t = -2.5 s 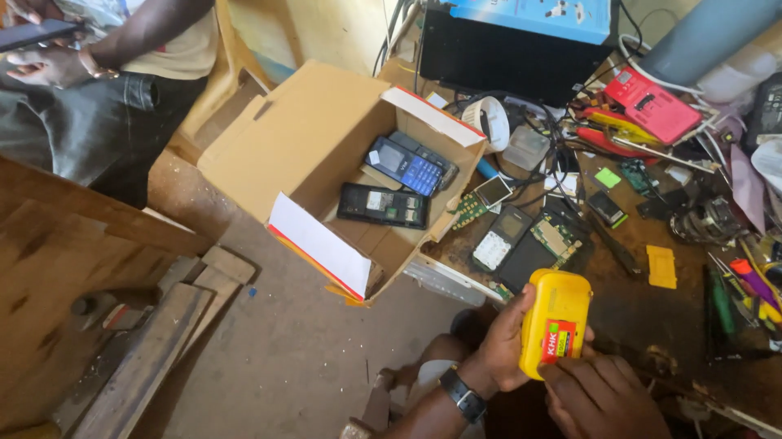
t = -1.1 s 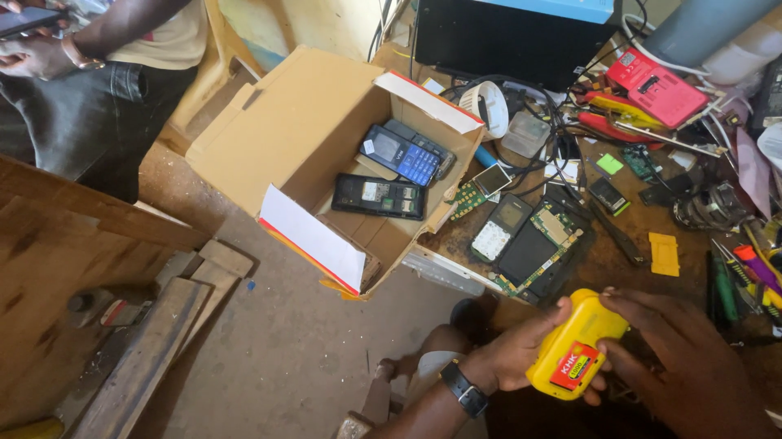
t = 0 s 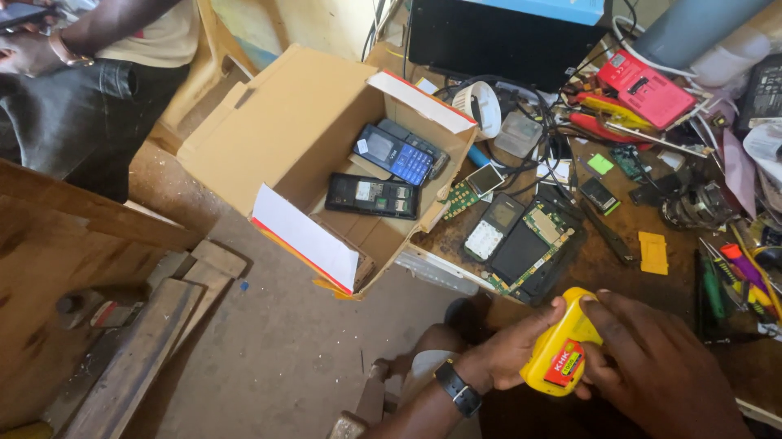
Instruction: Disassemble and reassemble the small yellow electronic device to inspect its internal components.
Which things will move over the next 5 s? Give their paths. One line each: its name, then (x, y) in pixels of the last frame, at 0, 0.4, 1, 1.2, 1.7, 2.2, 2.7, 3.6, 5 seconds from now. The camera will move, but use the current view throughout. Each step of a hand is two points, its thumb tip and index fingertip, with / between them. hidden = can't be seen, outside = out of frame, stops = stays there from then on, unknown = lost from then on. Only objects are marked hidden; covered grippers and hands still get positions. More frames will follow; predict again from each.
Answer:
yellow device body with circuit board: (560, 340) (559, 341) (566, 345) (567, 344) (568, 342) (541, 307) (531, 302) (524, 305) (533, 313)
yellow device cover with red label: (567, 344) (567, 343) (574, 350) (576, 349) (577, 348) (550, 312) (546, 304) (558, 303) (582, 315)
left hand: (559, 303)/(602, 348) (554, 301)/(594, 349) (567, 313)/(603, 353) (568, 311)/(604, 350) (575, 325)/(605, 347) (524, 285)/(573, 294) (522, 286)/(558, 277) (494, 279)/(563, 275) (491, 275)/(562, 277)
right hand: (588, 348)/(588, 305) (587, 349)/(595, 297) (587, 363)/(600, 288) (588, 359)/(600, 288) (591, 353)/(605, 281) (552, 355)/(597, 304) (525, 352)/(573, 298) (541, 348)/(578, 295) (587, 352)/(590, 306)

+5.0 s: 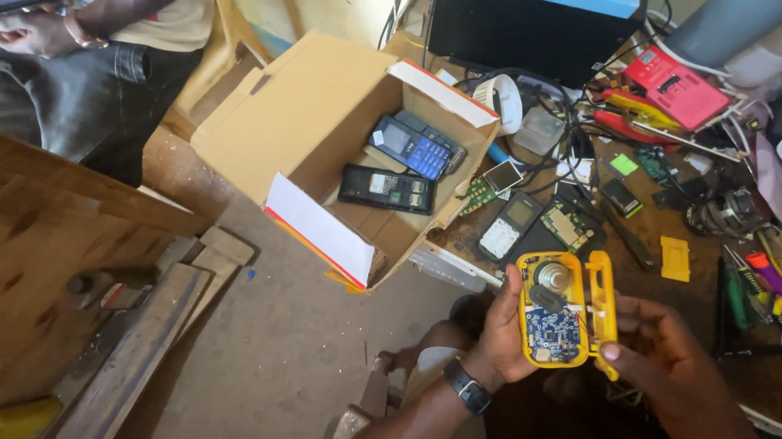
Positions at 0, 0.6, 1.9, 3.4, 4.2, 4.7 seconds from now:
yellow device body with circuit board: (551, 310) (552, 307) (557, 303) (572, 322) stops
yellow device cover with red label: (602, 313) (614, 305) (623, 279) (628, 306) (626, 307) (629, 313)
dark oval rubber button pad: (547, 299) (546, 296) (563, 300) (643, 281) (640, 282) (639, 287)
left hand: (510, 269)/(583, 274) (510, 266)/(589, 272) (524, 273)/(588, 269) (538, 295)/(595, 287) (543, 291)/(594, 280) (547, 297)/(597, 288)
right hand: (607, 351)/(610, 305) (632, 338)/(615, 310) (570, 314)/(577, 297) (648, 294)/(663, 297) (629, 295)/(652, 285) (645, 297)/(639, 272)

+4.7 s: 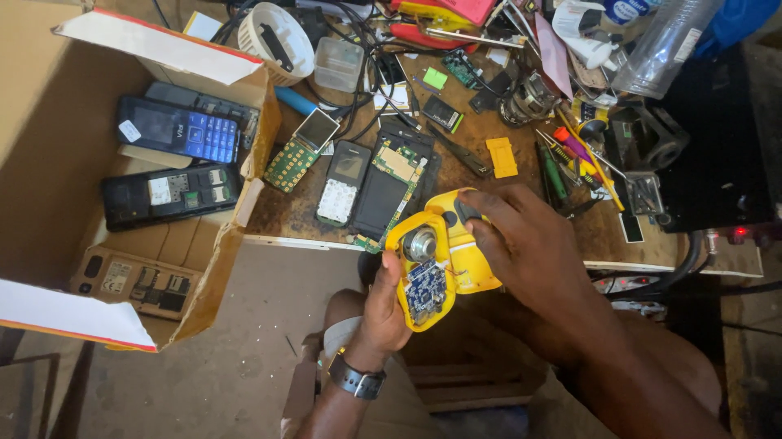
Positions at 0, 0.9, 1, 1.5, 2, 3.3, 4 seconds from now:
right hand: (473, 220)/(461, 197) (463, 231)/(458, 203) (465, 229)/(461, 203) (463, 222)/(480, 215) (478, 213)/(478, 213) (478, 210)/(482, 215) (479, 206)/(489, 209)

